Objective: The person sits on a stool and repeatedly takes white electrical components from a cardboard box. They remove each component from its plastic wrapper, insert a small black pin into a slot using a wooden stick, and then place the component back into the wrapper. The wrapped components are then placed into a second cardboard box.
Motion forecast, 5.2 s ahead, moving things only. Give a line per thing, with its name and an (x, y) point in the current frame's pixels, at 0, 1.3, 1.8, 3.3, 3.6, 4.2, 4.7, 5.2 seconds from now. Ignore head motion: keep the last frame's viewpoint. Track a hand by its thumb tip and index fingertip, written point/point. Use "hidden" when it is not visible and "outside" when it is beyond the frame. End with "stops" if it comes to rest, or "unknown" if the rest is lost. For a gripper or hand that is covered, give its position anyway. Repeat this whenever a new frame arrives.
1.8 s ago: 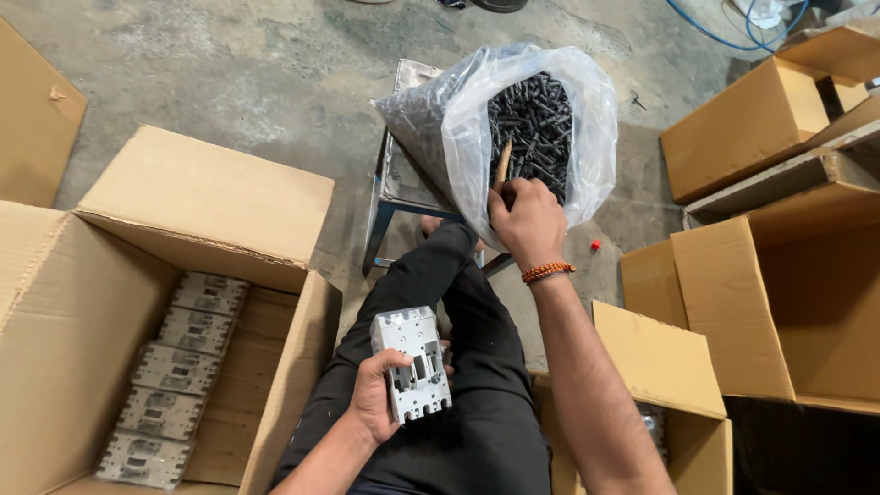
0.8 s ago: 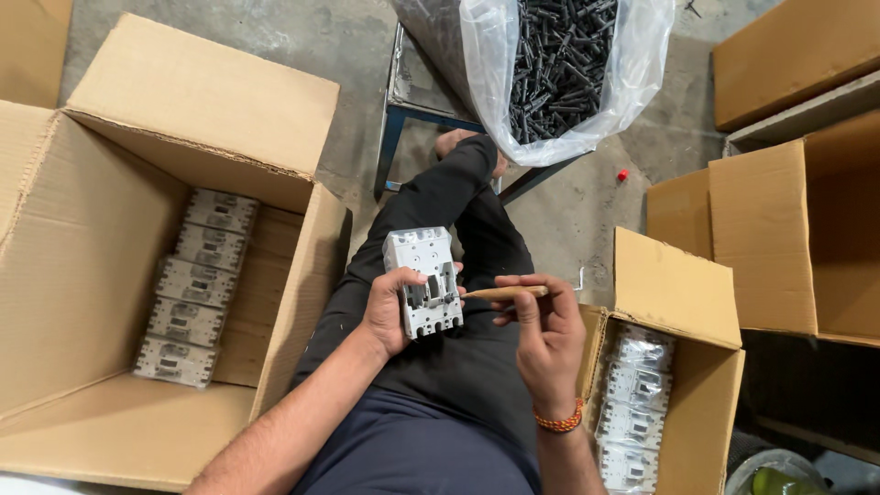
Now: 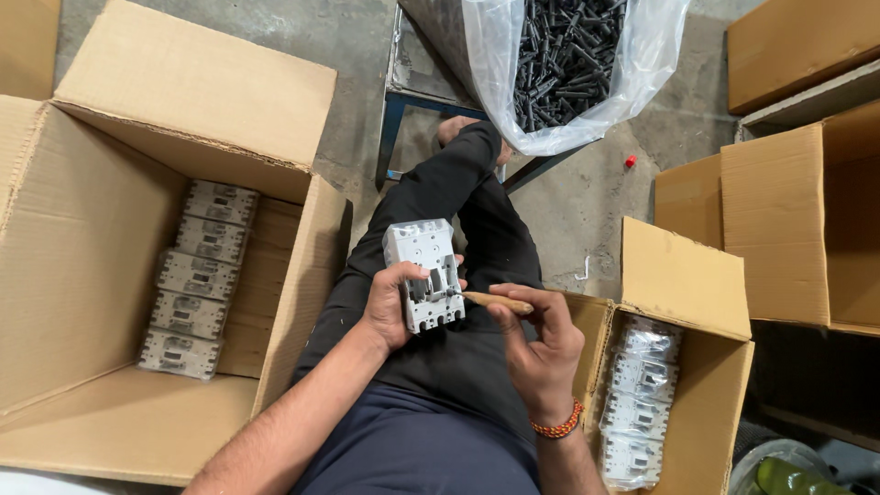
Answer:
white electrical component: (426, 278) (428, 280) (426, 278) (476, 327) (461, 337) (468, 348) (502, 371) (503, 349)
clear plastic wrapper: (417, 227) (421, 228) (417, 222) (448, 235) (421, 246) (407, 235) (462, 321) (471, 311)
pointed wooden stick: (495, 301) (522, 290) (576, 73) (560, 82) stops
left hand: (420, 271)/(450, 249) (422, 275)/(454, 253) (422, 264)/(453, 252) (422, 255)/(417, 242) (412, 273)/(417, 258) (411, 274)/(416, 255) (456, 295)/(454, 266) (452, 320)/(457, 256)
right hand: (497, 305)/(511, 291) (527, 286)/(533, 280) (568, 114)/(587, 100) (507, 351)/(510, 320) (493, 344)/(492, 323) (499, 347)/(497, 329) (493, 394)/(465, 330) (495, 374)/(492, 338)

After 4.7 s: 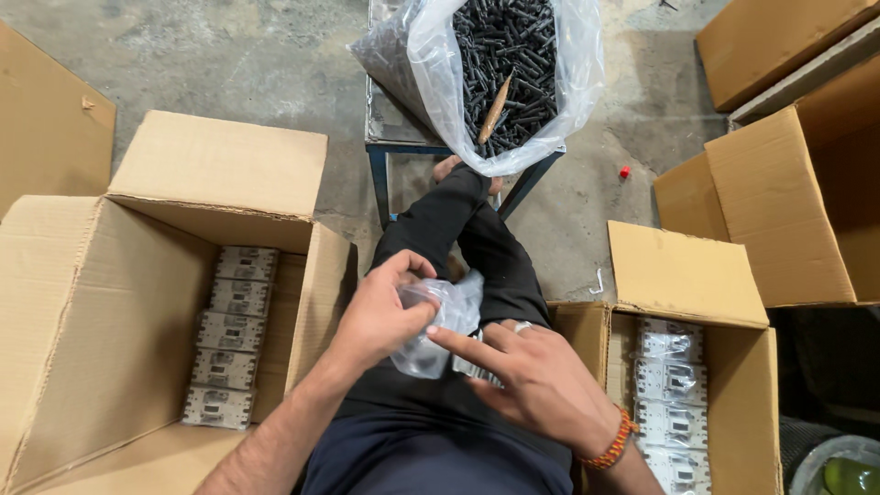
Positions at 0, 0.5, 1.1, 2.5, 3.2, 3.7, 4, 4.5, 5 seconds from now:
white electrical component: (474, 360) (479, 343) (466, 353) (472, 358) (469, 358) (474, 351) (487, 334) (430, 329) (465, 324)
clear plastic wrapper: (437, 322) (446, 313) (432, 316) (434, 317) (430, 305) (391, 255) (380, 294) (360, 268) (377, 253)
left hand: (433, 301)/(429, 277) (432, 325)/(426, 266) (455, 328)/(407, 275) (401, 340)/(421, 322) (395, 297)/(370, 275) (364, 268)/(365, 246) (389, 282)/(377, 283) (380, 274)/(375, 279) (428, 301)/(421, 310)
right hand: (473, 385)/(432, 325) (475, 368)/(467, 334) (457, 362)/(455, 333) (456, 361)/(446, 328) (451, 354)/(447, 319) (462, 359)/(480, 296) (517, 333)/(524, 312) (471, 366)/(472, 334) (494, 343)/(499, 321)

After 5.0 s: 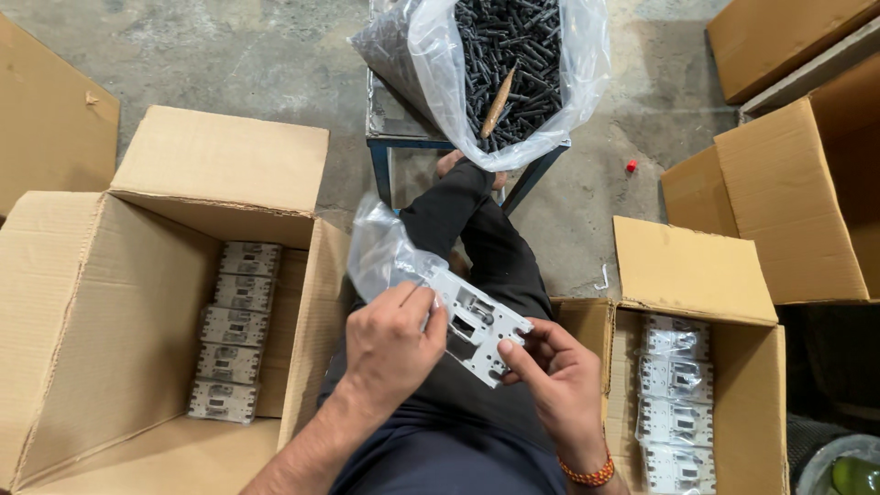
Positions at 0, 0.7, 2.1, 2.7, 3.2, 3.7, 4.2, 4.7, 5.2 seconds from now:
white electrical component: (474, 325) (479, 301) (484, 367) (497, 372) (617, 393) outside outside (663, 493) (685, 489)
clear plastic wrapper: (386, 253) (442, 272) (486, 361) (497, 367) (612, 390) outside outside (660, 490) (685, 489)
left hand: (437, 302)/(430, 311) (472, 313)/(470, 301) (496, 375)/(488, 325) (487, 361)/(484, 348) (510, 333)/(506, 308) (490, 350)/(491, 335) (482, 362)/(496, 351) (497, 362)/(506, 346) (509, 370)/(509, 354)
right hand: (504, 345)/(509, 323) (501, 352)/(514, 319) (516, 315)/(507, 302) (530, 386)/(527, 342) (688, 421)/(688, 382) outside outside (631, 494)/(707, 483) (661, 489)/(721, 487)

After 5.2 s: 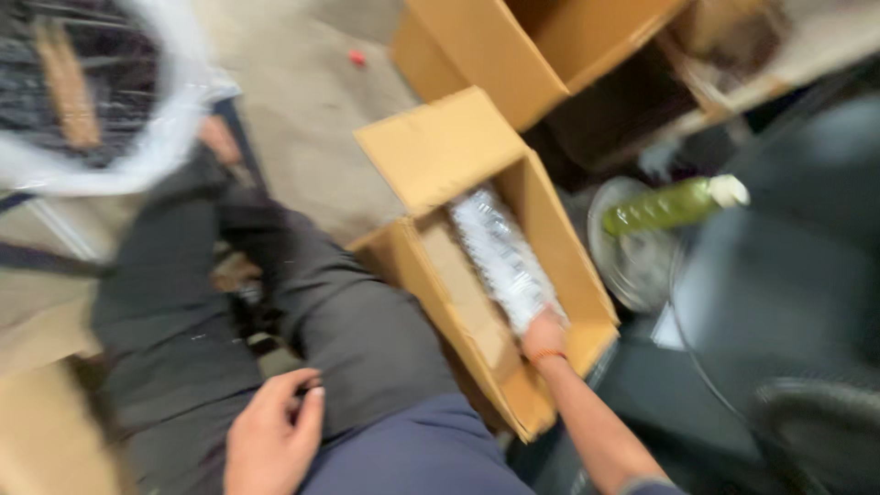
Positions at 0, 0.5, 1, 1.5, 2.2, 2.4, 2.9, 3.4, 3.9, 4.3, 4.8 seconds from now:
white electrical component: (539, 316) hidden hidden hidden hidden hidden (529, 371) stops
clear plastic wrapper: (539, 316) hidden hidden hidden hidden hidden (529, 371) stops
white electrical component: hidden outside outside outside outside outside (235, 443) (220, 429) (229, 430) (242, 414) (252, 390)
clear plastic wrapper: hidden outside outside outside outside outside (231, 436) (228, 418) (252, 413) (259, 401) (260, 380)
left hand: (317, 389)/(311, 372) outside outside outside outside outside (168, 482)/(169, 445) (165, 459)/(172, 448) (120, 469)/(166, 444) (101, 478)/(145, 440) (101, 466)/(117, 457)
right hand: (521, 336)/(554, 304) (437, 268)/(450, 250) (334, 321)/(335, 311) (327, 322)/(332, 316) (305, 339)/(316, 328) (274, 370)/(276, 358) (252, 450)/(237, 412) (315, 432)/(312, 430) (277, 417)/(257, 380) (270, 421)/(258, 389) (290, 383)/(280, 364)

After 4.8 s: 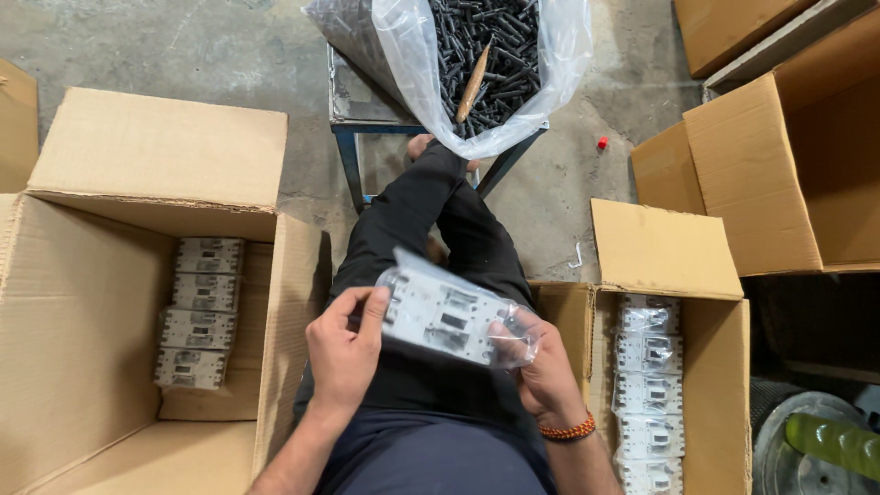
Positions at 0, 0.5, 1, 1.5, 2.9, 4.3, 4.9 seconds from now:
pointed wooden stick: (473, 83) (473, 83) (473, 83) (473, 83) (473, 83) (473, 83) (494, 118)
white electrical component: (447, 316) (438, 310) (435, 333) (449, 294) (451, 317) (395, 300) (397, 300)
clear plastic wrapper: (457, 313) (445, 310) (445, 328) (434, 293) (358, 291) (425, 271) (428, 271)
left hand: (383, 291)/(383, 294) (372, 301)/(374, 306) (386, 295)/(379, 293) (372, 307)/(396, 311) (335, 291)/(319, 253) (381, 273)/(416, 275) (382, 275)/(416, 274)
right hand: (495, 327)/(486, 310) (493, 319)/(481, 320) (482, 342)/(475, 320) (501, 319)/(494, 320) (502, 333)/(489, 320) (488, 87)/(491, 84) (527, 121)/(528, 118)

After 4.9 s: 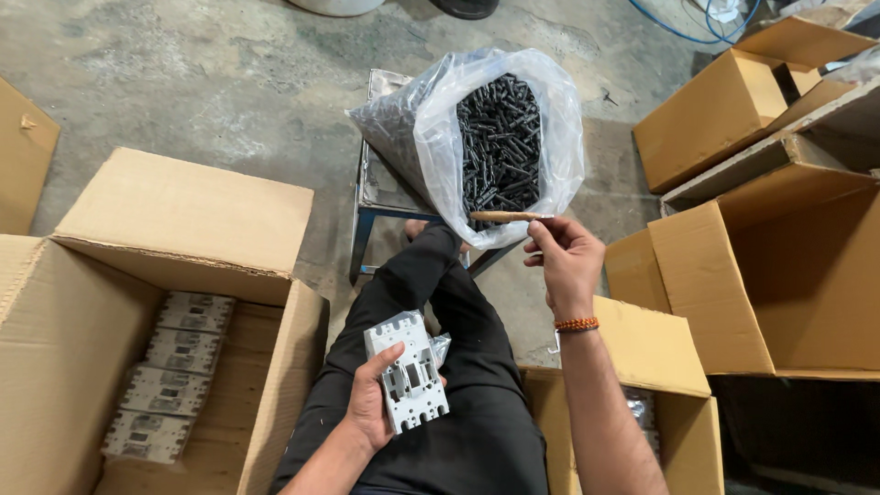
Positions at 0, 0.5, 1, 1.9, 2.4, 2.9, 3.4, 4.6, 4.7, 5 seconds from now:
pointed wooden stick: (506, 216) (503, 218) (503, 218) (503, 218) (503, 218) (481, 216) (492, 363) (459, 390) (459, 390) (468, 385)
small black pin: hidden (541, 267) (443, 388) (438, 397) (437, 379) (435, 376) (438, 378) (436, 385) stops
left hand: (397, 346)/(425, 348) (397, 346)/(425, 349) (405, 350)/(433, 353) (421, 363)/(434, 356) (407, 350)/(435, 352) stops
right hand: (536, 223)/(536, 219) (549, 268)/(552, 262) (461, 395)/(459, 383) (449, 405)/(445, 393) (462, 350)/(467, 340) (493, 221)/(484, 214) (502, 362)/(515, 325) (470, 398)/(471, 389) (468, 400)/(468, 392) (469, 388)/(480, 377)

